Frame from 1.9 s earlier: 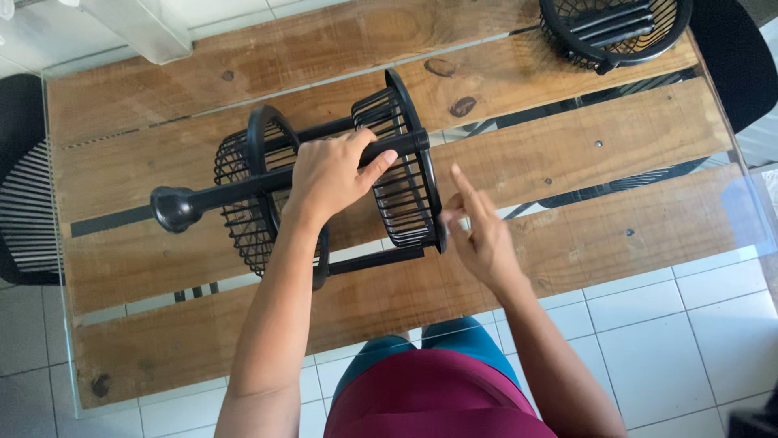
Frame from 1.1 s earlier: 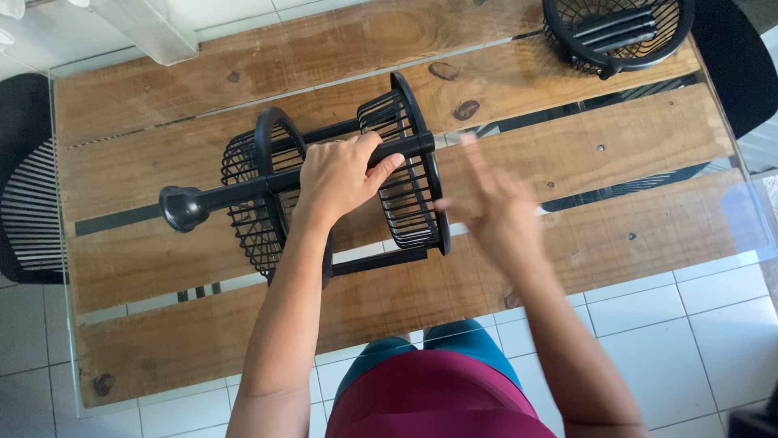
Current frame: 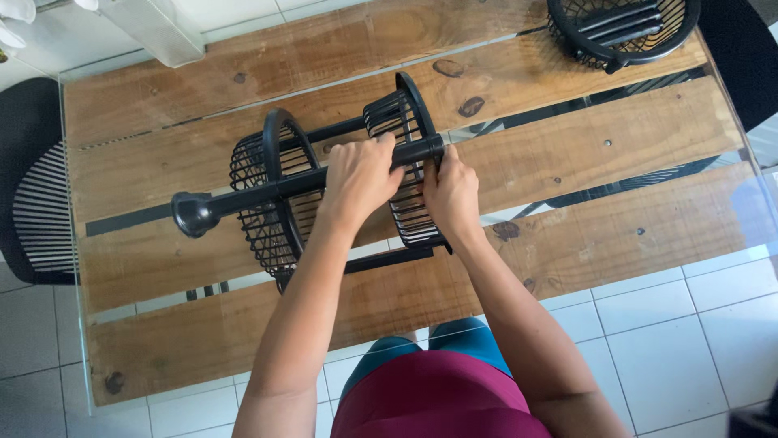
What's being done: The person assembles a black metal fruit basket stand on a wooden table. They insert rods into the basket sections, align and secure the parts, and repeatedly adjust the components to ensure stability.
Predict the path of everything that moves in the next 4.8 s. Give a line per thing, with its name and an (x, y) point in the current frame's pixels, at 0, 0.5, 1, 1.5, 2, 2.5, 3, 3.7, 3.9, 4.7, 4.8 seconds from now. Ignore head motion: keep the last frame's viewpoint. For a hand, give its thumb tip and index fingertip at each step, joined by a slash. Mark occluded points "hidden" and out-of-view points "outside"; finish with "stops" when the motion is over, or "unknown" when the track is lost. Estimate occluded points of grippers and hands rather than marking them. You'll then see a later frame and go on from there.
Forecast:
black round basket with feet: (275, 202) (277, 186) (276, 191) (280, 190) (280, 184) (282, 194) (285, 181) (281, 178) (275, 182) (273, 205) (274, 211)
black round basket: (408, 167) (409, 149) (410, 151) (410, 153) (407, 138) (407, 139) (428, 147) (419, 129) (418, 141) (414, 176) (416, 180)
black tube rod: (336, 129) (331, 104) (333, 114) (341, 117) (334, 114) (329, 121) (350, 113) (342, 78) (342, 77) (348, 112) (363, 118)
black tube rod: (357, 168) (364, 173) (362, 166) (363, 162) (361, 159) (366, 157) (366, 166) (368, 205) (377, 227) (386, 280) (385, 285)
left hand: (405, 166)/(388, 153) (414, 172)/(394, 158) (412, 161)/(392, 151) (407, 155)/(389, 148) (412, 152)/(391, 144) (416, 146)/(396, 136) (423, 159)/(391, 150) (407, 193)/(391, 182) (408, 224)/(396, 216) (401, 186)/(377, 162) (394, 145)/(365, 102)
right hand: (428, 159)/(435, 166) (436, 166)/(432, 160) (434, 159)/(431, 157) (434, 149)/(432, 146) (439, 154)/(451, 144) (450, 151)/(451, 151) (470, 158)/(472, 166) (468, 174)/(466, 179) (456, 204)/(459, 204) (437, 254)/(436, 234) (437, 259)/(434, 238)

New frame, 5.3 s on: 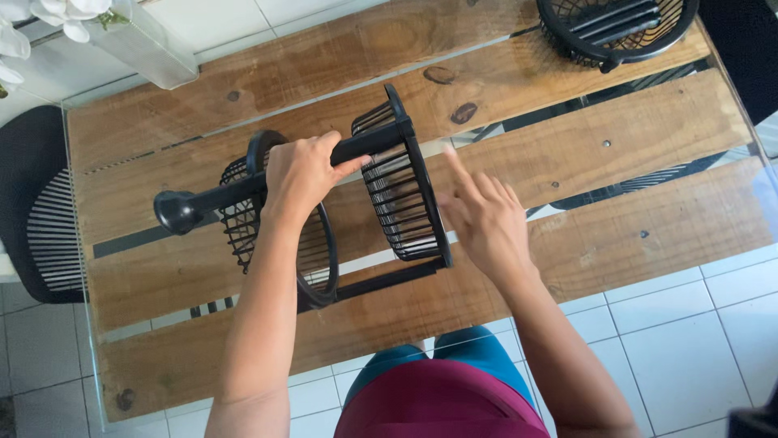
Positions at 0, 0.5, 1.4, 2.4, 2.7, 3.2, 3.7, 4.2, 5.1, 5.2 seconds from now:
black round basket with feet: (270, 221) (269, 224) (265, 224) (268, 226) (266, 221) (261, 221) (265, 219) (276, 213) (262, 193) (262, 193)
black round basket: (404, 179) (404, 181) (391, 170) (399, 181) (402, 170) (434, 153) (429, 164) (494, 152) (491, 101) (485, 81)
black tube rod: (340, 151) (344, 163) (338, 178) (350, 180) (355, 185) (337, 183) (341, 186) (373, 189) stops
black tube rod: (384, 280) (385, 277) (382, 269) (379, 280) (373, 274) (374, 275) (376, 279) (354, 287) (354, 278) (354, 278)
left hand: (371, 161)/(334, 156) (373, 172)/(339, 162) (407, 178)/(366, 159) (409, 170)/(381, 163) (414, 173)/(387, 163) (400, 173)/(373, 160) (401, 186)/(383, 153) (400, 197)/(386, 178) (412, 94)/(398, 112) (404, 89)/(397, 87)
right hand: (446, 200)/(452, 153) (444, 184)/(472, 127) (410, 162)/(425, 179) (429, 173)/(428, 185) (439, 177)/(435, 177) (472, 159)/(471, 163) (447, 169)/(468, 178) (493, 215)/(496, 198) (513, 184)/(504, 170) (521, 161)/(506, 144)

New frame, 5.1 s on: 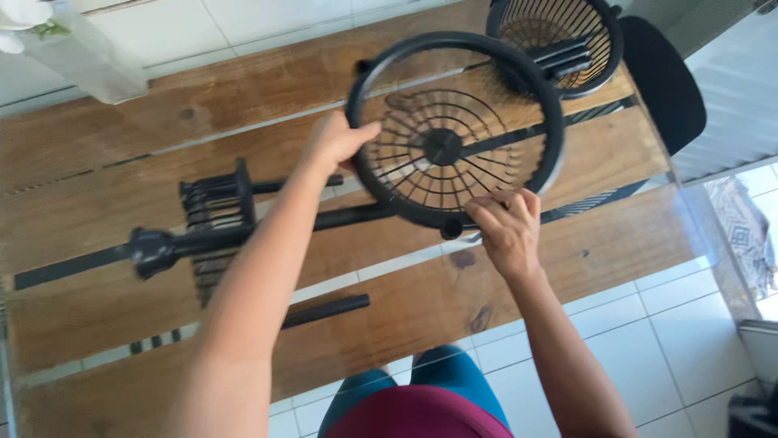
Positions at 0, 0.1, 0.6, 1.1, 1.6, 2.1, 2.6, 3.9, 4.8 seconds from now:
black round basket with feet: (219, 234) (219, 234) (219, 234) (219, 234) (219, 234) (219, 234) (219, 234) (237, 252) (265, 292)
black round basket: (452, 134) (446, 115) (394, 83) (392, 77) (395, 75) (421, 92) stops
black tube rod: (331, 220) (331, 220) (331, 220) (331, 220) (331, 220) (331, 220) (331, 220) (367, 304) (368, 261)
black tube rod: (319, 313) (319, 313) (319, 313) (319, 313) (319, 313) (319, 313) (319, 313) (319, 237) (373, 329)
left hand: (375, 126)/(362, 142) (367, 120)/(360, 117) (333, 93)/(326, 92) (332, 104)/(326, 102) (334, 104)/(327, 110) (324, 5)/outside (240, 300)/(225, 270) (281, 334)/(248, 306) (279, 302)/(270, 281)
right hand: (477, 216)/(467, 204) (483, 193)/(468, 178) (466, 118)/(482, 90) (460, 108)/(470, 77) (462, 106)/(472, 74) (476, 85)/(500, 46) (415, 256)/(432, 204) (373, 314)/(340, 298) (376, 286)/(344, 256)

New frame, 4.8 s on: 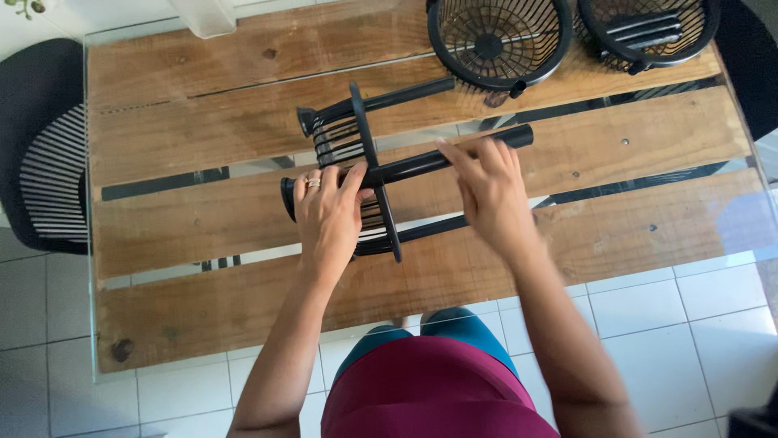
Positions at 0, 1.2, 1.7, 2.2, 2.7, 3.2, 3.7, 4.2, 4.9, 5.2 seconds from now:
black round basket with feet: (356, 174) (356, 163) (357, 168) (357, 174) (358, 184) (354, 184) (345, 183) (346, 180) (335, 176) (333, 202)
black tube rod: (457, 153) (459, 142) (450, 152) (462, 154) (462, 148) (457, 148) (487, 127) (484, 141) (510, 143) (512, 123)
black tube rod: (440, 226) (438, 220) (436, 226) (435, 236) (440, 251) (441, 250) (438, 243) (436, 246) (455, 226) (404, 265)
left hand: (367, 185)/(365, 162) (372, 172)/(367, 148) (373, 174)/(370, 150) (367, 177)/(352, 149) (371, 178)/(351, 155) (357, 180)/(345, 155) (342, 161)/(332, 143) (343, 168)/(329, 145) (263, 188)/(262, 164) (265, 238)/(269, 223)
right hand: (462, 176)/(443, 140) (623, 173)/(658, 123) (467, 176)/(462, 121) (412, 174)/(434, 156) (420, 170)/(430, 150) (416, 152)/(420, 142) (444, 134)/(454, 122) (447, 149)/(467, 130) (493, 156)/(488, 133) (499, 138)/(487, 110)

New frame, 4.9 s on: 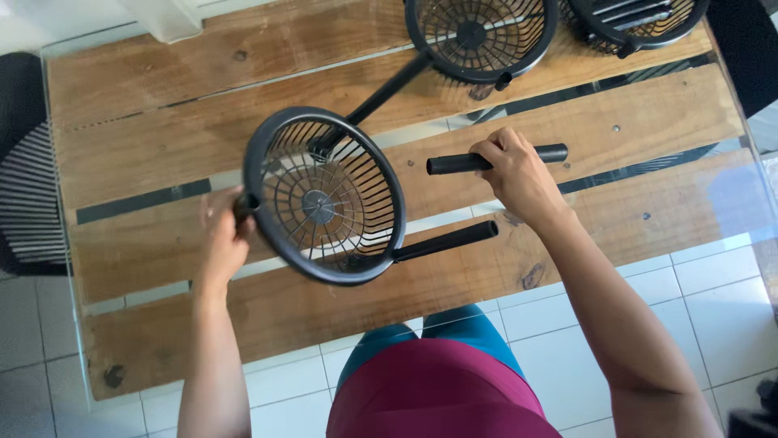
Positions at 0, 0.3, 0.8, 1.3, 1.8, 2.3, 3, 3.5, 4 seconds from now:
black round basket with feet: (322, 198) (323, 220) (310, 215) (310, 215) (310, 215) (310, 215) (328, 217) (285, 209) (288, 173)
black tube rod: (497, 159) (497, 139) (483, 71) (451, 66) (454, 61) (484, 75) stops
black tube rod: (447, 241) (399, 278) (369, 300) (369, 300) (369, 300) (369, 300) (408, 264) (381, 243) (419, 215)
left hand: (249, 218)/(246, 194) (257, 262)/(259, 247) (266, 220)/(260, 212) (418, 84)/(417, 70) (433, 69)/(429, 58) (330, 130)/(328, 105) (363, 320)/(355, 304) (352, 305)/(323, 280) (324, 269)/(311, 253)
right hand: (481, 174)/(474, 151) (485, 155)/(471, 128) (472, 84)/(469, 63) (448, 72)/(441, 60) (444, 83)/(440, 65) (443, 89)/(436, 53) (397, 284)/(386, 257) (361, 264)/(359, 243) (427, 215)/(419, 210)

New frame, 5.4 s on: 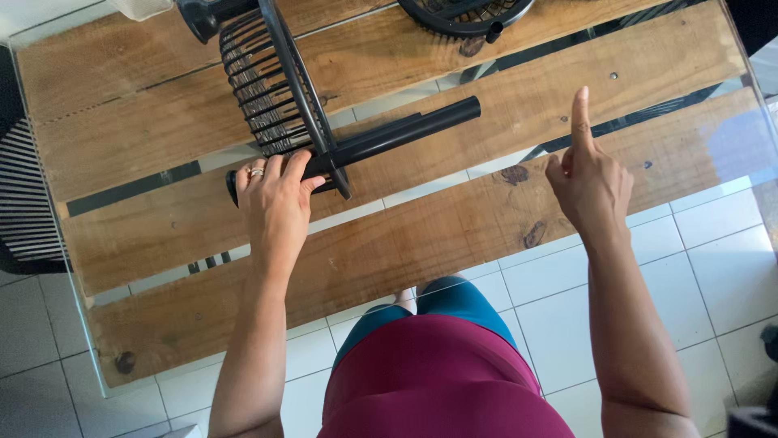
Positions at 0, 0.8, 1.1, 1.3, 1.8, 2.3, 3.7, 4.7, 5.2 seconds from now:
black round basket with feet: (282, 95) (297, 113) (310, 123) (307, 117) (314, 125) (311, 123) (294, 111) (257, 93) (257, 93)
black tube rod: (407, 131) (431, 136) (440, 130) (440, 129) (441, 128) (451, 118) (455, 134) outside (421, 10)
left hand: (321, 174)/(304, 151) (355, 190)/(312, 164) (362, 194)/(312, 164) (364, 192)/(320, 165) (361, 168)/(330, 166) (364, 168)/(336, 164) (361, 156)/(315, 131) outside (402, 6)/outside
right hand: (559, 164)/(592, 94) (395, 161)/(409, 143) (407, 142)/(413, 131) (418, 141)/(414, 128) (418, 138)/(415, 128) (433, 134)/(429, 125) (441, 149)/(443, 119) outside outside

